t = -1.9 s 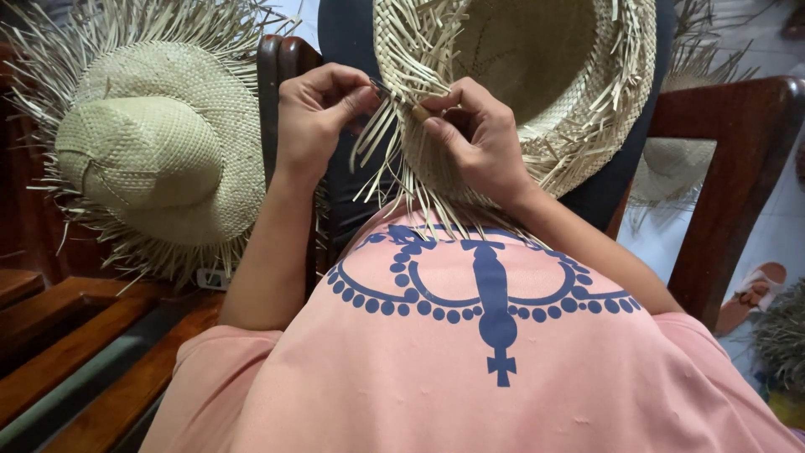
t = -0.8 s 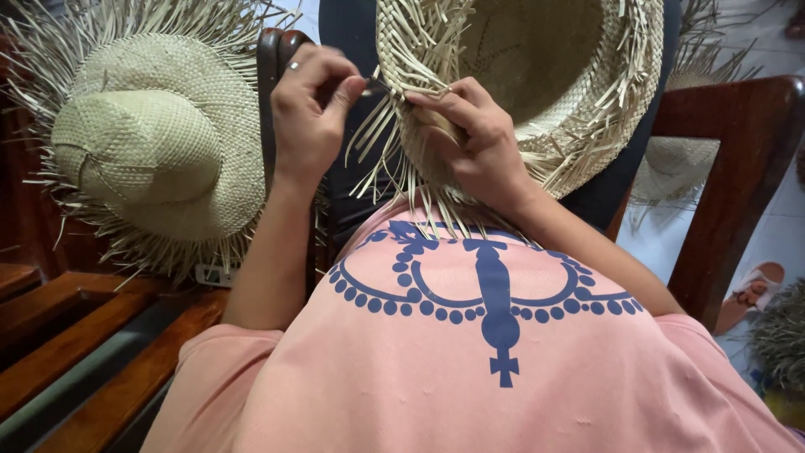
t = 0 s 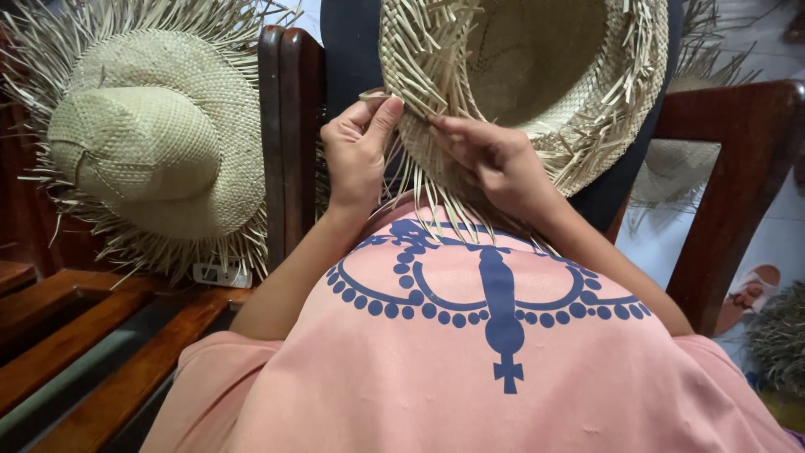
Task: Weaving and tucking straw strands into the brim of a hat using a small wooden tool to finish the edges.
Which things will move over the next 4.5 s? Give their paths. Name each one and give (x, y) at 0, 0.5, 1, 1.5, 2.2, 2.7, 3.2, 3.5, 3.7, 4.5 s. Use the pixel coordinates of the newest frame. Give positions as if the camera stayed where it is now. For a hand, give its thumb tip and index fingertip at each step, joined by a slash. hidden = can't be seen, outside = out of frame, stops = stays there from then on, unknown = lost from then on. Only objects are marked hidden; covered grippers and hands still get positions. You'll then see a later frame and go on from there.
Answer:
small wooden-handled metal weaving tool: (435, 123) (439, 125) (466, 143) (470, 149) (506, 124) (455, 90) (448, 128) (447, 127) (445, 124) (436, 119)
left hand: (399, 94)/(405, 99) (397, 94)/(407, 94) (391, 94)/(401, 79) (396, 94)/(400, 80) (391, 95)/(403, 103) (403, 106)/(412, 104) (403, 108)/(410, 111) (402, 110)/(410, 111) (401, 109)/(409, 111) (393, 103)/(401, 115)
right hand: (461, 151)/(438, 120) (471, 158)/(443, 130) (500, 178)/(468, 140) (494, 172)/(468, 143) (477, 132)/(479, 137) (449, 103)/(466, 122) (475, 148)/(457, 120) (474, 146)/(455, 116) (474, 142)/(454, 113) (461, 136)/(447, 115)

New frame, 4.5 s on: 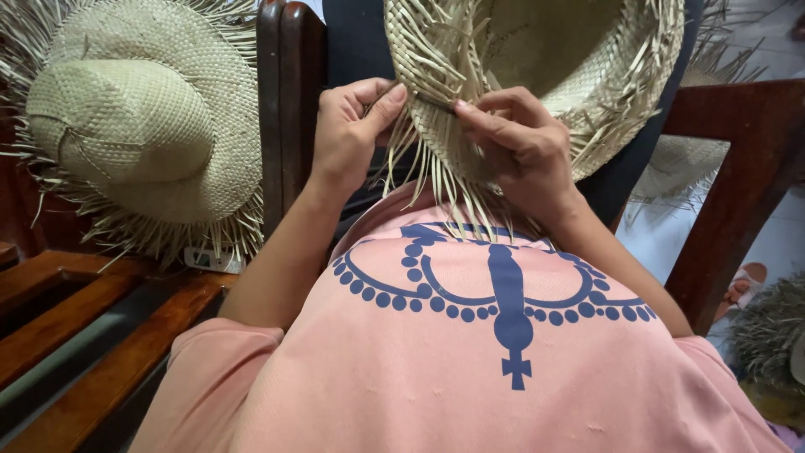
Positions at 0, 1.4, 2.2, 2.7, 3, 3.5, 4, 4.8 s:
left hand: (405, 90)/(412, 104) (400, 75)/(401, 96) (405, 87)/(403, 96) (391, 103)/(381, 113) (394, 100)/(391, 112) (394, 98)/(400, 102) (405, 114)/(393, 121) (395, 100)/(376, 129)
right hand: (474, 128)/(462, 106) (466, 136)/(445, 106) (460, 127)/(450, 105) (455, 133)/(443, 113) (457, 135)/(445, 115) (447, 133)/(449, 117) (449, 125)/(451, 115) (448, 124)/(451, 123)

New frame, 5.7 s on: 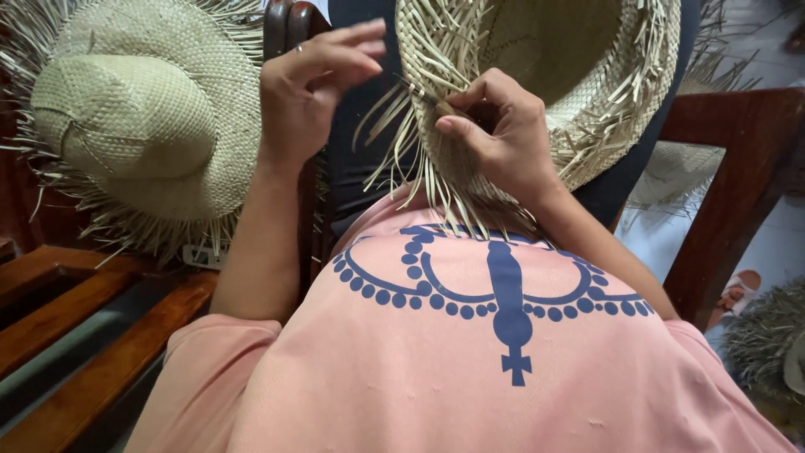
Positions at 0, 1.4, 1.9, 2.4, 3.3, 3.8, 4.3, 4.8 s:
small wooden-handled metal weaving tool: (436, 104) (433, 105) (434, 105) (431, 111) (435, 121) (439, 121) (470, 133) (477, 151)
left hand: (370, 67)/(373, 68) (395, 88)/(392, 82) (393, 78)/(392, 83) (385, 72)/(388, 78) (412, 105)/(414, 121) (416, 101)/(420, 105) (411, 99)/(416, 97) (401, 93)/(404, 89)
right hand: (439, 120)/(457, 110) (437, 119)/(449, 112) (436, 121)/(451, 113) (434, 124)/(443, 117) (437, 128)/(447, 123) (471, 151)/(449, 124) (500, 168)/(471, 130) (490, 175)/(473, 137)

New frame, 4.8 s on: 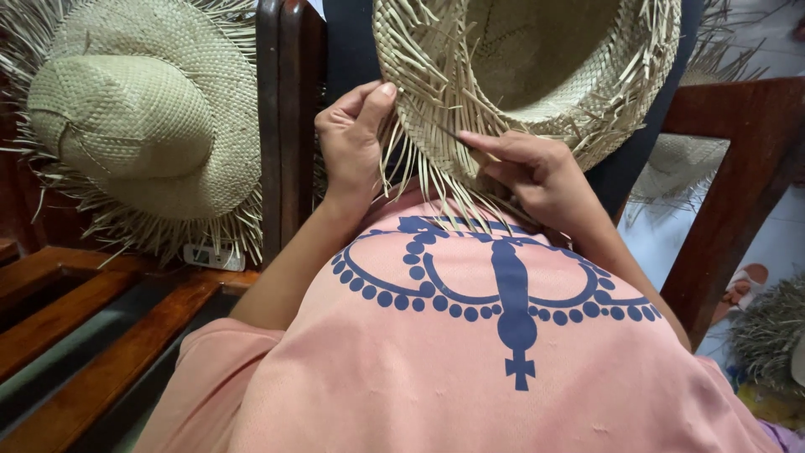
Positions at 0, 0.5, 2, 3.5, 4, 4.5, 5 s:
small wooden-handled metal weaving tool: (469, 147) (493, 145) (451, 75) (437, 102) (436, 98) (430, 96) (423, 90)
left hand: (391, 90)/(394, 85) (408, 94)/(411, 106) (375, 53)/(389, 55) (393, 84)/(397, 86) (396, 82)/(402, 82) stops
right hand: (483, 171)/(465, 133) (482, 171)/(476, 139) (416, 95)/(437, 105) (458, 121)/(446, 95) (459, 122)/(447, 94) (445, 121)/(438, 92) (441, 114)/(430, 90)

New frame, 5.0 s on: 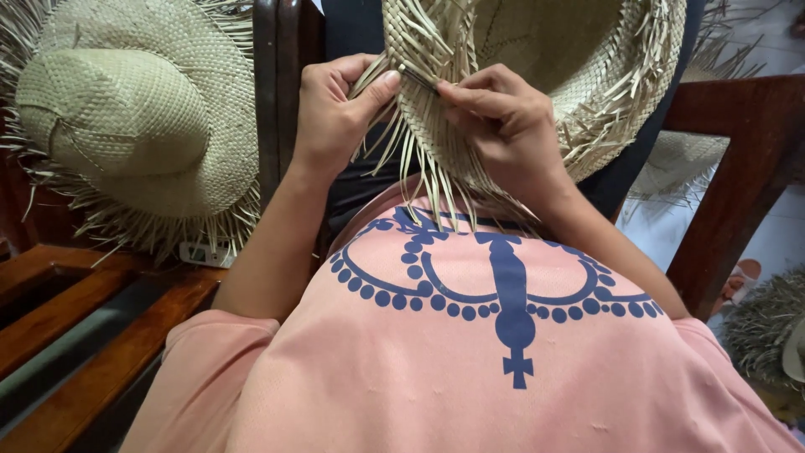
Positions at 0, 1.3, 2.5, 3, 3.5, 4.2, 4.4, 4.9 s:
left hand: (402, 75)/(407, 73) (403, 80)/(404, 95) (389, 67)/(401, 75) (385, 65)/(378, 59) (394, 67)/(388, 69) (389, 63)/(368, 52) (391, 59)/(379, 58) (382, 53)/(388, 57)
right hand: (448, 111)/(437, 86) (449, 89)/(445, 77) (428, 105)/(442, 92) (428, 99)/(444, 92) (429, 104)/(444, 94) (429, 105)/(442, 97) (430, 106)/(442, 99) (427, 112)/(442, 96)

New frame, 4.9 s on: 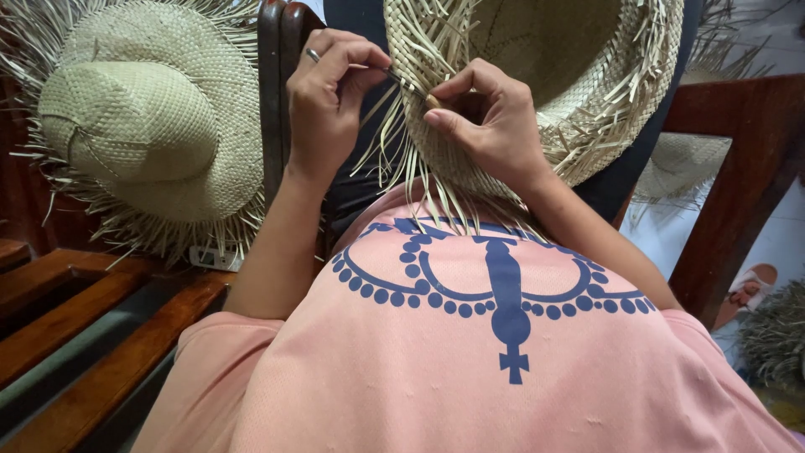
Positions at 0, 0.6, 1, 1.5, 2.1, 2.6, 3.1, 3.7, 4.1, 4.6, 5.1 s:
woven straw hat with braided brim: (532, 76) (535, 71) (541, 71) (550, 73) (540, 70) stops
small wooden-handled metal weaving tool: (425, 97) (425, 94) (439, 103) (459, 108) (511, 94) (473, 81) (484, 82) (455, 99) (451, 99) (445, 99) (440, 92)
left hand: (378, 59)/(383, 62) (398, 89)/(405, 105) (409, 90)/(414, 81) (413, 87)/(416, 76) (402, 77)/(407, 82) (408, 82)/(421, 100) (426, 93)/(425, 98) (423, 90)/(426, 97) (421, 92)/(427, 92) (417, 93)/(421, 95) (417, 92)/(422, 79)
right hand: (422, 115)/(437, 99) (428, 109)/(437, 96) (449, 112)/(446, 100) (495, 150)/(460, 101) (502, 115)/(516, 50) (449, 98)/(471, 104) (461, 84)/(469, 85) (481, 125)/(464, 104) (481, 122)/(459, 102) (472, 116)/(455, 101) (464, 119)/(446, 98)

